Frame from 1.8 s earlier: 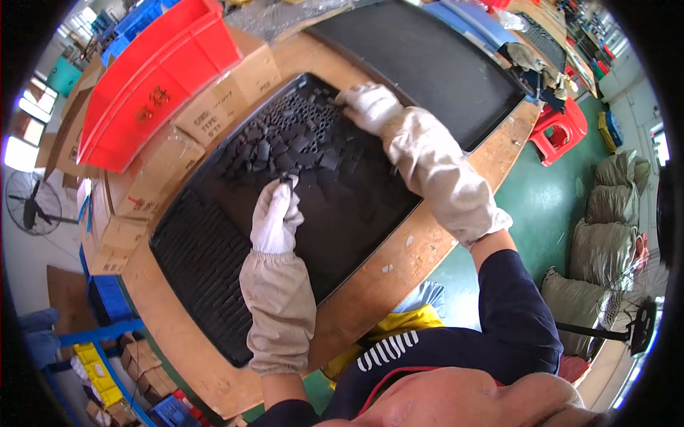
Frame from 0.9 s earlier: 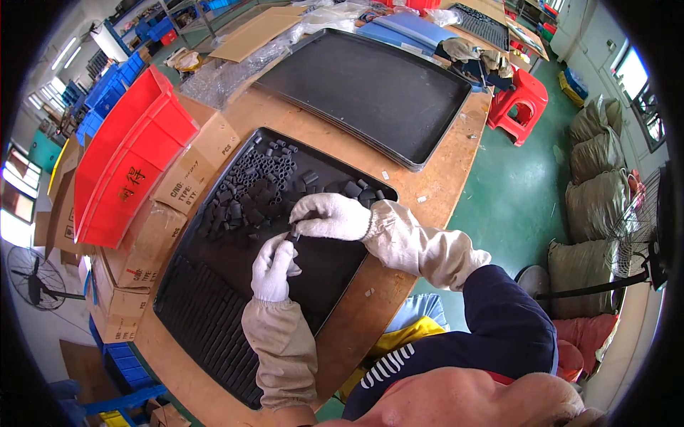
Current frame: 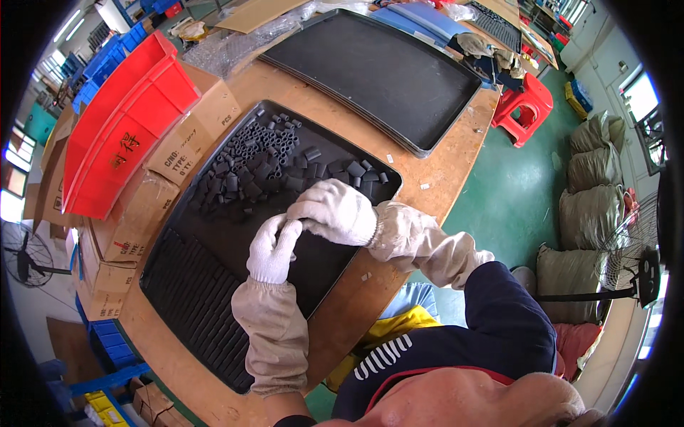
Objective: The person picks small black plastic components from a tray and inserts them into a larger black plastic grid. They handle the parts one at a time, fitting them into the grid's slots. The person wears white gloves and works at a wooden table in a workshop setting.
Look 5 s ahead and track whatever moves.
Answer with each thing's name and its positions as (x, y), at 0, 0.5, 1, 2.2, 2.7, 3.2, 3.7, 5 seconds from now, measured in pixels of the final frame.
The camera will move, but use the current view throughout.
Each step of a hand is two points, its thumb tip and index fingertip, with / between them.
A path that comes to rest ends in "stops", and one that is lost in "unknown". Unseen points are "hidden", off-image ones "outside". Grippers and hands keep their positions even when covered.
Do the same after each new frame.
stack of small black plastic tubes: (293, 221) (308, 255) (272, 274) hidden hidden hidden hidden hidden
stack of small black plastic tubes: hidden hidden hidden (290, 218) (308, 220) (306, 222) (308, 215) (222, 217)
left hand: (292, 223)/(292, 214) (154, 243)/(168, 217) (170, 230)/(186, 209) (294, 228)/(287, 197) (310, 225)/(312, 204) (316, 222)/(315, 210) (308, 223)/(310, 213) (225, 222)/(217, 213)
right hand: (308, 226)/(294, 210) (312, 252)/(297, 247) (289, 265)/(269, 268) (339, 202)/(332, 186) (328, 213)/(312, 208) (327, 210)/(313, 204) (320, 216)/(313, 204) (327, 200)/(323, 193)

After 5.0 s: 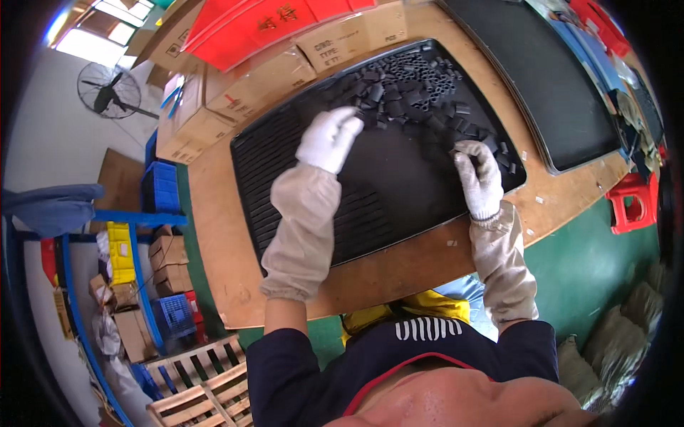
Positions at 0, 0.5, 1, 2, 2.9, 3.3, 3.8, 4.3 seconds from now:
stack of small black plastic tubes: hidden hidden hidden (441, 165) (438, 155) (429, 145) (417, 145) (413, 138)
left hand: (353, 124)/(347, 113) (299, 122)/(296, 115) (369, 115)/(408, 122) (429, 159)/(442, 160) (430, 159)/(432, 151) (420, 151)/(422, 140) (419, 153)/(415, 139) (411, 150)/(408, 138)
right hand: (458, 155)/(458, 147) (457, 154)/(456, 144) (440, 165)/(443, 145) (448, 169)/(453, 164) (507, 151)/(502, 133) (483, 129)/(477, 113) (435, 138)/(432, 124) (431, 140)/(427, 127)

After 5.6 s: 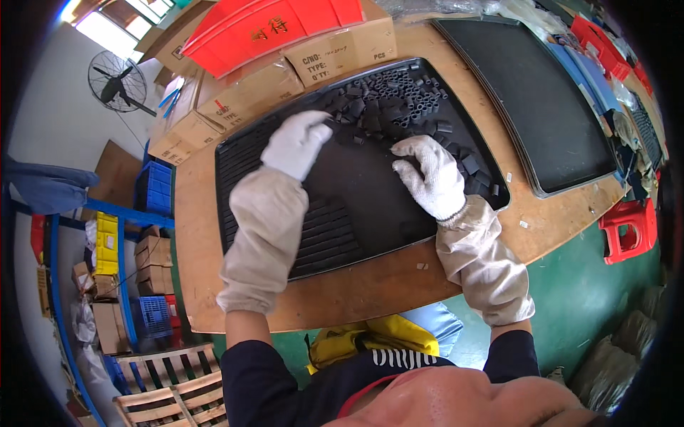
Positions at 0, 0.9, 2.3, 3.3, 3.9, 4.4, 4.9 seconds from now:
left hand: (324, 132)/(323, 119) (279, 124)/(272, 119) (390, 162)/(381, 135) (377, 161)/(380, 152) (385, 165)/(385, 157) (389, 165)/(385, 151) (376, 156)/(377, 150)
right hand: (399, 166)/(399, 151) (378, 185)/(375, 176) (388, 145)/(383, 137) (394, 165)/(394, 151) (396, 159)/(397, 144) (394, 158)/(401, 149) (391, 164)/(391, 152)

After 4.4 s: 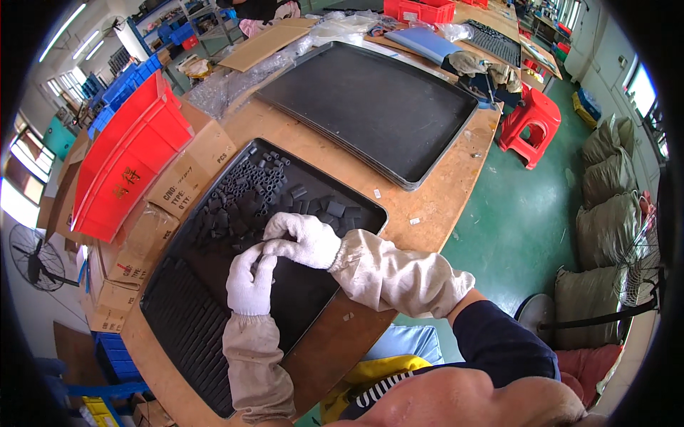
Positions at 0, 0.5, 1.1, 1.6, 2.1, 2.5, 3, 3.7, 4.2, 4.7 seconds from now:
bunch of small black plastic tubes: hidden hidden hidden hidden hidden hidden hidden hidden (200, 227) (181, 217)
left hand: (269, 255)/(261, 245) (255, 254)/(256, 247) (267, 252)/(269, 246) (171, 257)/(165, 250) (174, 256)/(160, 243) (175, 277)/(178, 252) (207, 226)/(201, 208) (201, 230)/(187, 214) (204, 239)/(196, 216) (186, 218)/(182, 207)
right hand: (268, 249)/(270, 236) (267, 256)/(262, 245) (277, 253)/(267, 244) (273, 246)/(266, 236) (276, 247)/(268, 238) (274, 248)/(267, 239) (273, 262)/(267, 257) (274, 267)/(269, 263) stops

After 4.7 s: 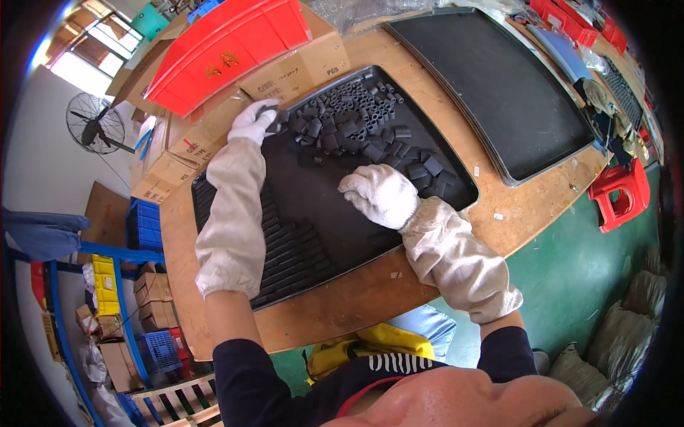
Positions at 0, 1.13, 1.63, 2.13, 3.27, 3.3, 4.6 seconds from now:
bunch of small black plastic tubes: (268, 112) (334, 171) (329, 182) (322, 174) (328, 166) stops
left hand: (274, 114)/(273, 102) (313, 157)/(337, 155) (311, 157)/(331, 153) (295, 153)/(318, 154) (324, 162)/(340, 163) (324, 162)/(339, 163) (334, 170)/(333, 159)
right hand: (350, 195)/(347, 189) (346, 152)/(347, 146) (329, 180)/(330, 178) (355, 140)/(352, 141) (407, 116)/(402, 99) (407, 117)/(401, 101) (343, 158)/(337, 149)

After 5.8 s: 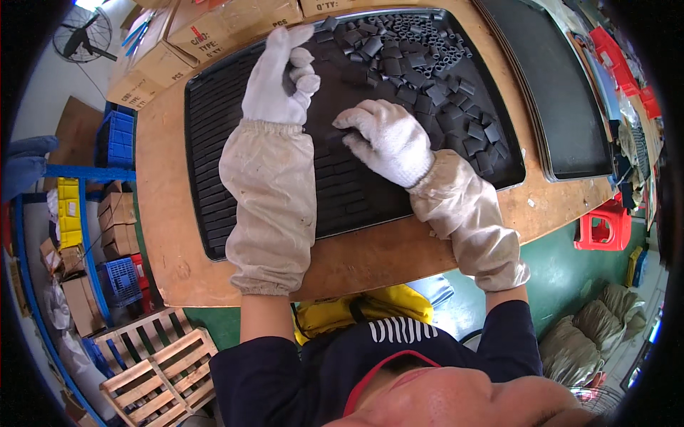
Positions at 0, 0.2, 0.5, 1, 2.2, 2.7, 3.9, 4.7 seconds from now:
bunch of small black plastic tubes: (351, 132) (325, 144) hidden hidden hidden hidden hidden hidden
stack of small black plastic tubes: hidden hidden (312, 80) (394, 92) (383, 78) (388, 85) (384, 98) (398, 196)
left hand: (274, 33)/(305, 33) (248, 37)/(285, 31) (279, 36)/(343, 49) (382, 83)/(394, 97) (373, 81)/(376, 80) (380, 90)/(376, 80) (385, 99)/(377, 90) (333, 51)/(346, 55)
right hand: (352, 139)/(344, 125) (343, 144)/(324, 132) (378, 112)/(364, 102) (402, 98)/(405, 87) (451, 67)/(456, 55) (411, 91)/(408, 77) (395, 108)/(398, 89) (401, 201)/(388, 190)

